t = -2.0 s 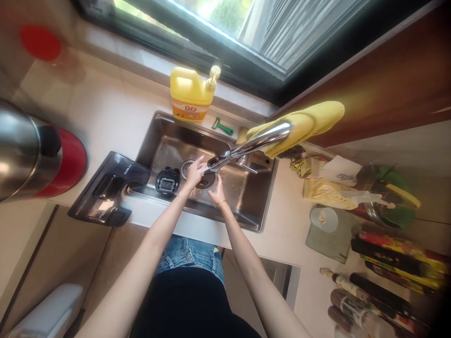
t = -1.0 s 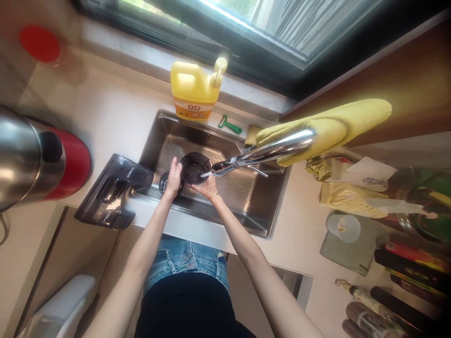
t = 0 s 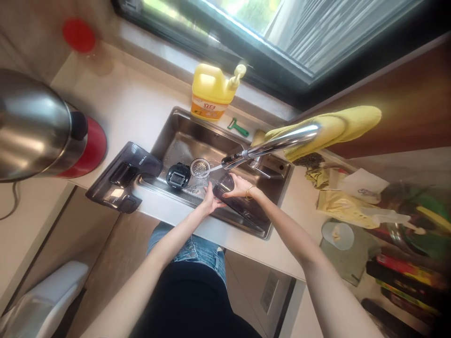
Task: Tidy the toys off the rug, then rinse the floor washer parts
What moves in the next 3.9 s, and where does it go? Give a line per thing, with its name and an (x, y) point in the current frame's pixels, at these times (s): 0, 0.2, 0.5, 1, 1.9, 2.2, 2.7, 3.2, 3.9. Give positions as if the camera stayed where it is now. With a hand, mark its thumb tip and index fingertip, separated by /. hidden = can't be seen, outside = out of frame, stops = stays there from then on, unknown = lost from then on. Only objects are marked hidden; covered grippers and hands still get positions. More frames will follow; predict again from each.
tall dark dirty-water tank: (223, 186) (229, 191) (227, 196) (222, 191) (227, 200) (227, 203) (243, 208) (269, 224) (335, 225)
black tank lid with strainer insert: (178, 177) (178, 177) (179, 173) (183, 173) (184, 181) (223, 222) (307, 270) (352, 283) outside
right hand: (223, 196)/(227, 175) (228, 200)/(230, 183) (234, 208)/(235, 188) (220, 206)/(229, 179) (225, 217)/(239, 188) (226, 220)/(236, 188) (230, 222)/(252, 191) (247, 226)/(293, 211) (316, 224)/(358, 231)

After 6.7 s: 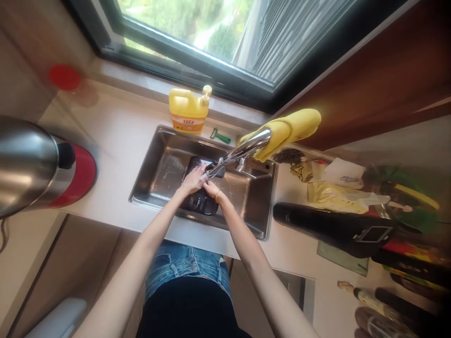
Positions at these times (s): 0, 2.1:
flat dark U-shaped water tank: (204, 185) (182, 173)
left hand: (205, 177)/(210, 168) (195, 186)/(173, 168)
right hand: (197, 180)/(198, 183) (192, 168)/(185, 170)

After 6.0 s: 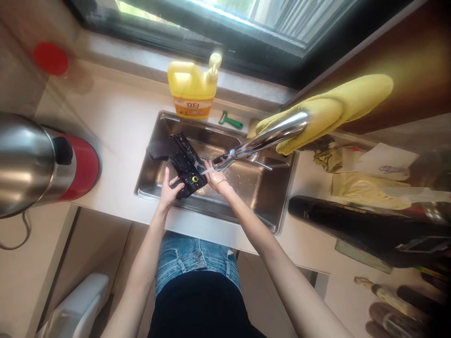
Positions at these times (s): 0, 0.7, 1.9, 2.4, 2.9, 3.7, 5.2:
flat dark U-shaped water tank: (180, 163) (187, 162) (180, 158) (171, 154) (187, 159) (192, 172) (236, 189)
left hand: (186, 183)/(166, 167) (195, 180)/(179, 165) (188, 179)/(171, 163) (174, 185)/(158, 167) (182, 183)/(172, 162) (182, 183)/(180, 167) (217, 185)/(212, 172)
right hand: (203, 170)/(199, 163) (212, 181)/(208, 174) (210, 180)/(204, 177) (196, 157)/(193, 154) unknown

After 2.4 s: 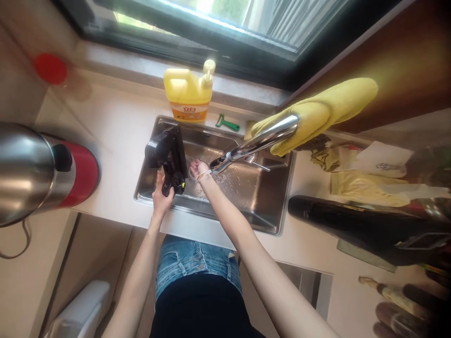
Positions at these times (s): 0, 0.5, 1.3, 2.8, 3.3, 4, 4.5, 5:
flat dark U-shaped water tank: (169, 158) (185, 162) (191, 175) (235, 190) (228, 184) (228, 181) stops
left hand: (173, 188)/(157, 171) (181, 187)/(170, 166) (181, 186)/(179, 170) (216, 188)/(211, 175) (200, 158)/(200, 156) (201, 160)/(201, 156) (201, 161)/(201, 157) (208, 176)/(193, 156)

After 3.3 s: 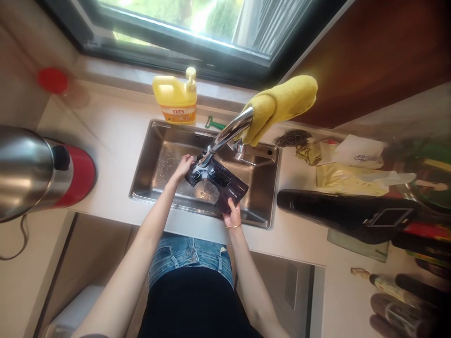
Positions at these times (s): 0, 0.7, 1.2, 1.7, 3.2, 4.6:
left hand: (192, 157)/(192, 156) (193, 159)/(194, 156) (193, 160)/(193, 156) (199, 173)/(185, 156) (205, 181)/(186, 158) (204, 181)/(186, 158)

